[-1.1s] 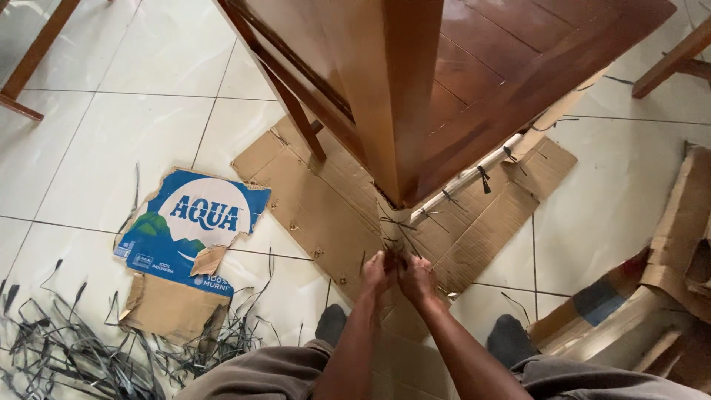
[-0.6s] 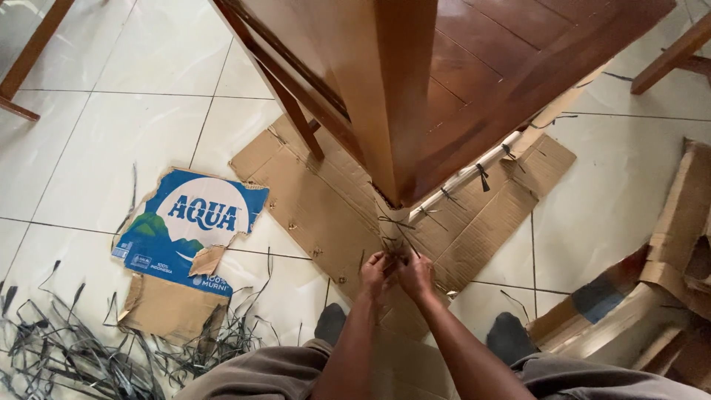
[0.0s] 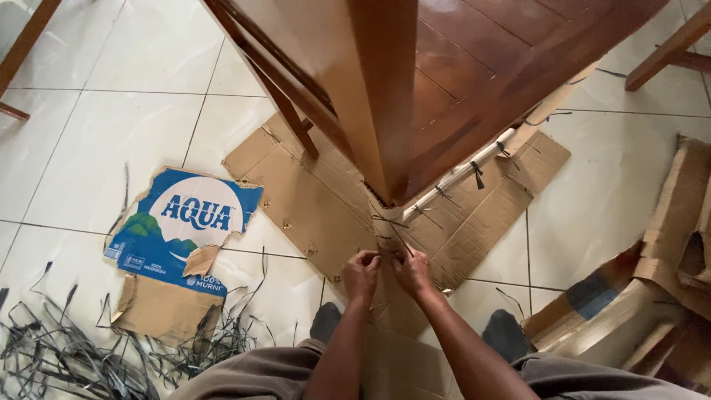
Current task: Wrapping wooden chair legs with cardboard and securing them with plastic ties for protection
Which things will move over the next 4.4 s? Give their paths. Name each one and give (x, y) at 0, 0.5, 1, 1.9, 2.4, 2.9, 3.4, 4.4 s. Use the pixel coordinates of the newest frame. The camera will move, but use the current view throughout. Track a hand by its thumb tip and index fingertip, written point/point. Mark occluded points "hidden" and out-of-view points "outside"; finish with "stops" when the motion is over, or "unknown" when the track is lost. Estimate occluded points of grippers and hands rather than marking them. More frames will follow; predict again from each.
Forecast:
right hand: (390, 259)/(393, 252) (405, 255)/(405, 256) (400, 265)/(400, 264) (381, 250)/(383, 246) (388, 251)/(383, 251) (385, 251)/(388, 249) (388, 251)/(390, 249) (382, 253)/(384, 243)

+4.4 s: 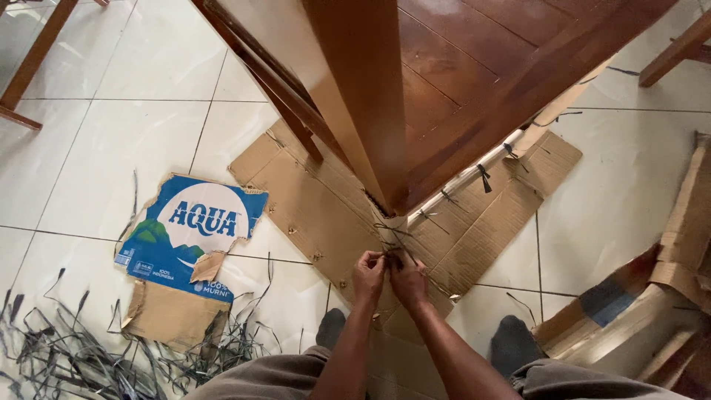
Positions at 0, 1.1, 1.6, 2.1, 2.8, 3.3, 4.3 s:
black plastic tie: (391, 253) (393, 251) (399, 253) (399, 269) stops
left hand: (383, 259)/(384, 257) (380, 258)/(382, 254) (381, 256)/(383, 251) (372, 256)/(370, 252) (371, 230)/(370, 214) (414, 218)/(390, 187) (255, 283)/(262, 262)
right hand: (389, 262)/(391, 252) (401, 265)/(405, 261) (401, 274)/(406, 265) (409, 293)/(412, 283) (387, 236)/(430, 185) (430, 185)/(454, 160) (431, 163)/(472, 148)

